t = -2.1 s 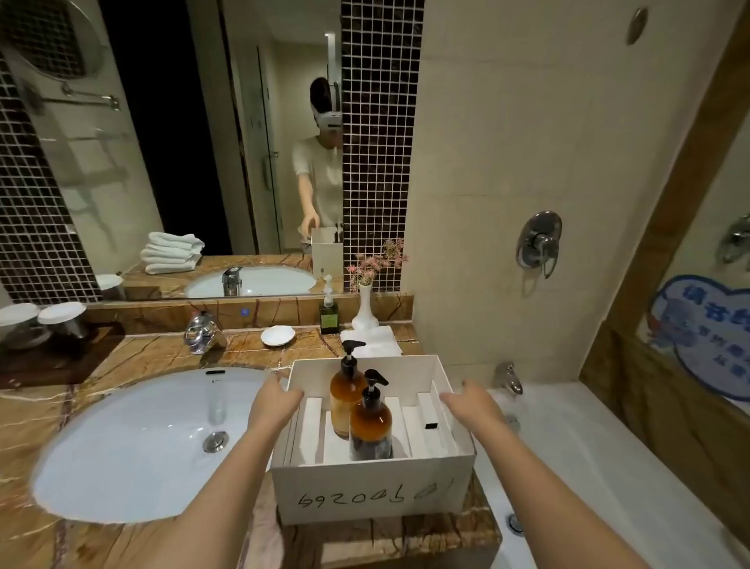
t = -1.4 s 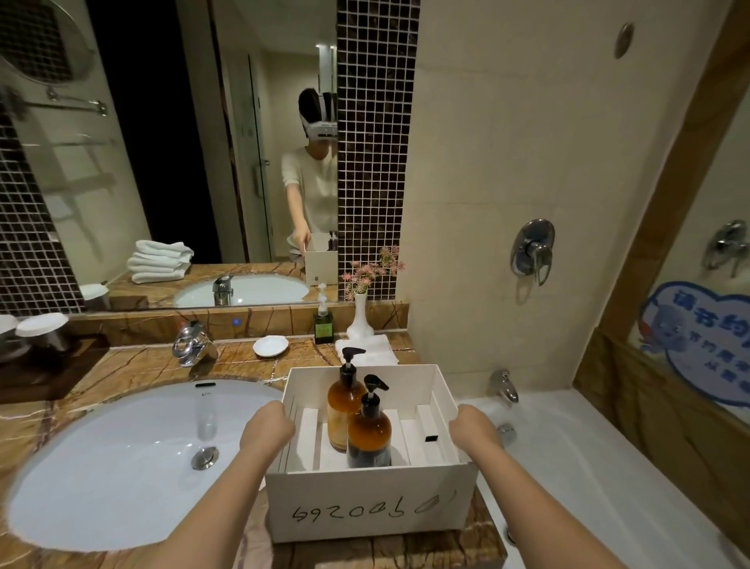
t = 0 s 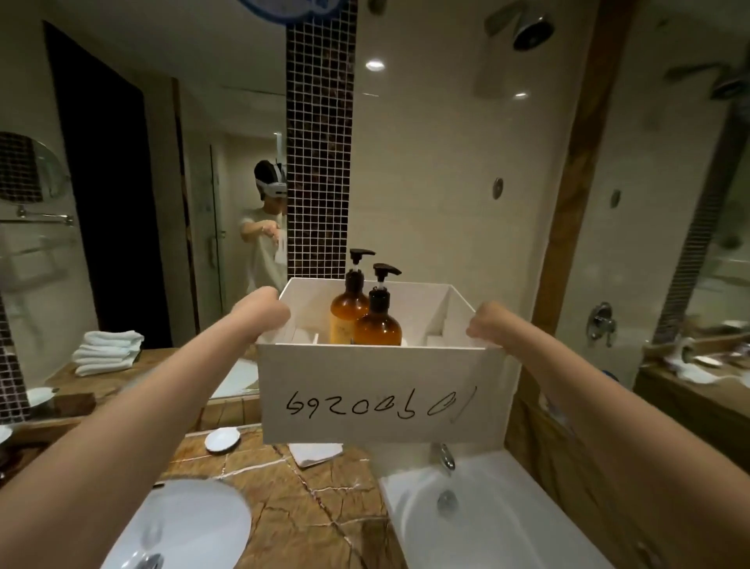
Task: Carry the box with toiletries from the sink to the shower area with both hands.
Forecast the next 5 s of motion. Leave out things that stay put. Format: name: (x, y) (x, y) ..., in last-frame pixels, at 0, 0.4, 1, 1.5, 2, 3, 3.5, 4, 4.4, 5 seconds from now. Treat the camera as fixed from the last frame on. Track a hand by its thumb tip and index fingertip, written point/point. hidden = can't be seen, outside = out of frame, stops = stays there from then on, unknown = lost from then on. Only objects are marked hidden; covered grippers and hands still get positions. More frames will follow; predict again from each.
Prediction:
white open box with handwritten numbers: (380, 366) (455, 385) outside hidden hidden hidden hidden hidden hidden hidden
amber pump bottle with yellow label: (348, 313) (431, 325) (724, 412) hidden hidden hidden hidden hidden hidden hidden
amber pump bottle with black label: (377, 330) (461, 346) outside hidden hidden hidden hidden hidden hidden hidden
left hand: (274, 315)/(277, 316) (364, 319)/(370, 318) (594, 367)/(597, 370) unknown
right hand: (472, 329)/(474, 329) (576, 361)/(577, 369) outside unknown

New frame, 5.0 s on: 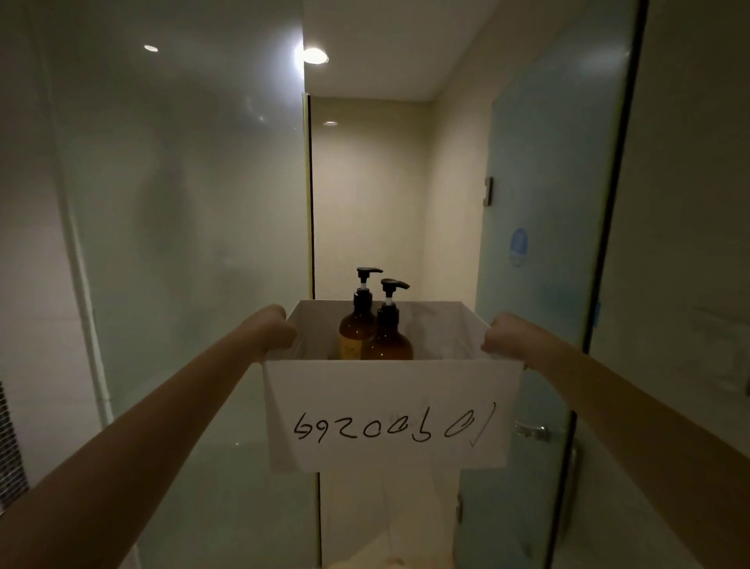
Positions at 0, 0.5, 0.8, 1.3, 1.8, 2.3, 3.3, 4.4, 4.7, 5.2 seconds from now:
white open box with handwritten numbers: (391, 386) (391, 331) (391, 319) (386, 303) (390, 288) (387, 276) (351, 263) (299, 268) (284, 272) (272, 282)
amber pump bottle with yellow label: (356, 331) (367, 294) (371, 287) (370, 275) (377, 266) (378, 257) (343, 248) (282, 259) (265, 263) (252, 276)
amber pump bottle with black label: (388, 345) (388, 305) (388, 297) (386, 285) (390, 275) (387, 264) (350, 254) (293, 260) (278, 264) (265, 276)
left hand: (284, 340)/(287, 338) (316, 302)/(319, 301) (325, 294)/(329, 292) (336, 280)/(337, 278) (348, 270)/(350, 269) (351, 262)/(353, 261) (321, 253)/(323, 251) (279, 262)/(285, 259) (264, 265)/(269, 264) (256, 277)/(253, 278)
right hand: (489, 349)/(490, 350) (457, 303)/(459, 306) (448, 299)/(451, 301) (434, 289)/(438, 290) (431, 278)/(433, 280) (423, 264)/(424, 266) (377, 253)/(376, 254) (305, 256)/(302, 258) (290, 257)/(286, 259) (275, 267)/(272, 270)

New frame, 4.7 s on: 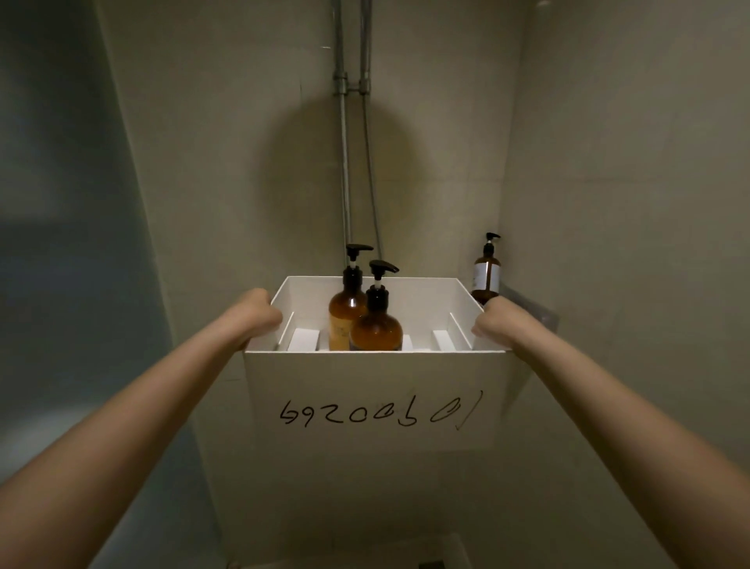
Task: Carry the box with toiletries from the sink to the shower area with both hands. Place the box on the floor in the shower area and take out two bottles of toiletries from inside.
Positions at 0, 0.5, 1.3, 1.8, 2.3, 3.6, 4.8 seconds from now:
white open box with handwritten numbers: (376, 367) (365, 371) (363, 475) (367, 551) outside outside outside
amber pump bottle with yellow label: (346, 312) (333, 330) (335, 438) (342, 514) outside outside outside
amber pump bottle with black label: (377, 331) (362, 346) (360, 458) (364, 536) outside outside outside
left hand: (269, 322)/(270, 326) (268, 342)/(271, 340) (284, 461)/(286, 461) (299, 541)/(298, 542) outside outside outside
right hand: (483, 324)/(481, 323) (448, 332)/(448, 335) (430, 436)/(430, 434) (425, 516)/(423, 514) outside outside outside

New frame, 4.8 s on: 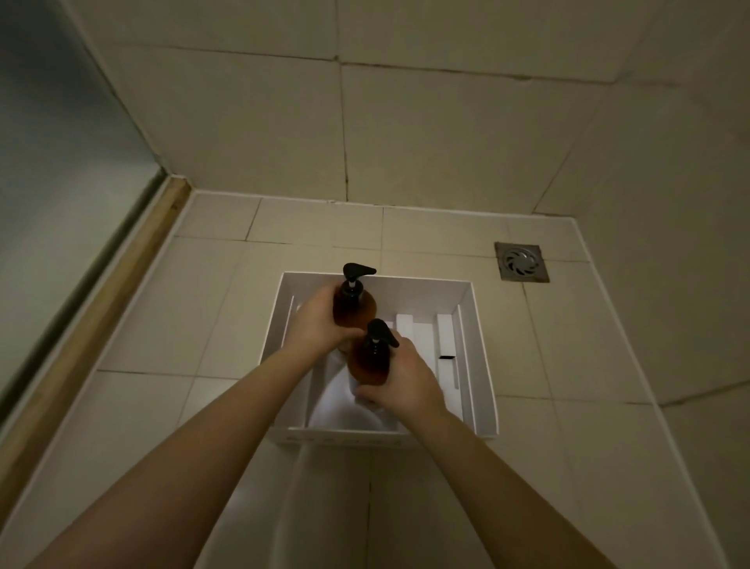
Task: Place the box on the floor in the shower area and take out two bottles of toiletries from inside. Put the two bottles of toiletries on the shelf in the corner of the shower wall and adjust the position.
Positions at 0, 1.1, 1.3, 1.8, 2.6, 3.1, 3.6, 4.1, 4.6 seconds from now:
amber pump bottle with yellow label: (354, 310) (337, 316) (324, 275) outside hidden hidden hidden hidden hidden
amber pump bottle with black label: (371, 361) (383, 346) (401, 300) outside hidden hidden hidden hidden hidden
left hand: (369, 330)/(351, 289) (355, 333)/(336, 283) (341, 291)/(317, 235) outside unknown
right hand: (350, 390)/(369, 336) (364, 376)/(381, 317) (380, 326)/(402, 262) outside unknown

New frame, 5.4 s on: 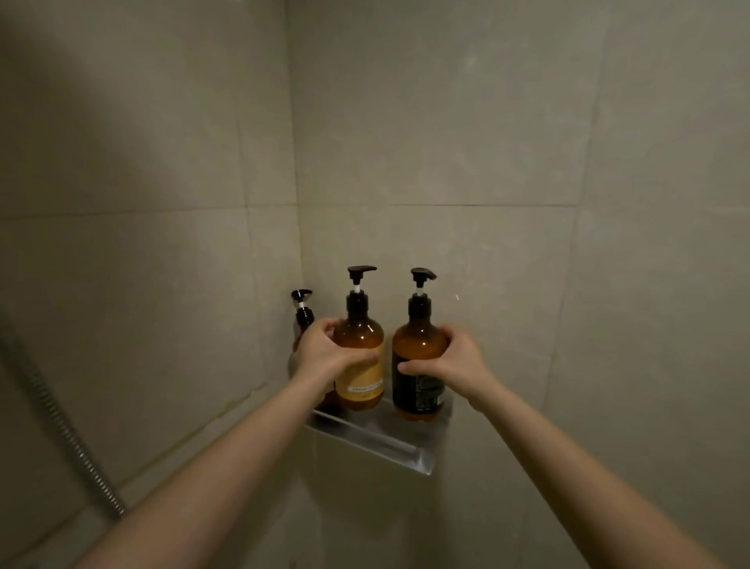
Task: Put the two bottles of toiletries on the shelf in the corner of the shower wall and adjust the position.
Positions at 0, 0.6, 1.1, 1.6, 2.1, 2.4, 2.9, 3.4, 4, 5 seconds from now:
amber pump bottle with yellow label: (359, 355) (368, 377) (367, 379) (368, 379) (368, 379) (368, 379) (368, 379) (362, 377) stops
amber pump bottle with black label: (418, 364) (415, 389) stops
amber pump bottle with white label: (305, 338) (305, 338) (305, 338) (316, 366) (314, 363) (305, 361) (265, 356) stops
left hand: (380, 354)/(341, 321) (386, 373)/(356, 342) (387, 379)/(355, 347) (330, 338)/(317, 328) (331, 356)/(314, 344) (328, 369)/(305, 337) (336, 354)/(319, 320) (366, 367)/(358, 339) stops
right hand: (395, 366)/(421, 332) (392, 387)/(421, 357) (392, 394)/(423, 361) (394, 397)/(433, 354) (401, 391)/(429, 357) (400, 391)/(428, 358) (413, 373)/(428, 338) (405, 377)/(417, 350) (401, 378)/(431, 345) (410, 375)/(426, 344)

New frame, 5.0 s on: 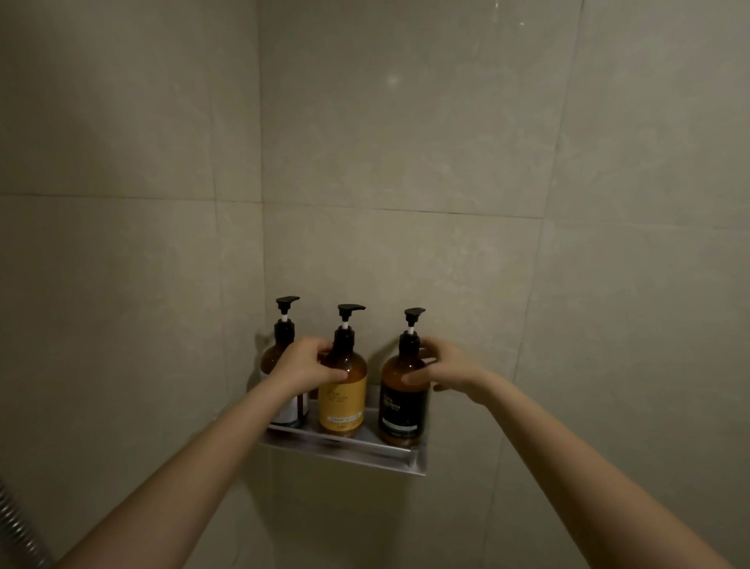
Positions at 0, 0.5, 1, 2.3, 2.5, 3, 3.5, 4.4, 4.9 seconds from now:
amber pump bottle with white label: (280, 365) (280, 365) (280, 365) (293, 375) stops
left hand: (349, 372)/(336, 346) (351, 371)/(343, 350) (337, 347)/(330, 334) (303, 359)/(277, 332) (306, 360)/(280, 341) (295, 363)/(282, 339) (301, 362)/(283, 329) (400, 370)/(394, 356) (401, 372)/(393, 353)
right hand: (401, 377)/(407, 346) (389, 379)/(401, 353) (391, 379)/(402, 353) (391, 380)/(399, 354) (390, 380)/(402, 354) (390, 381)/(398, 355) (391, 380)/(399, 354) (407, 309)/(396, 311) (395, 306)/(413, 317)

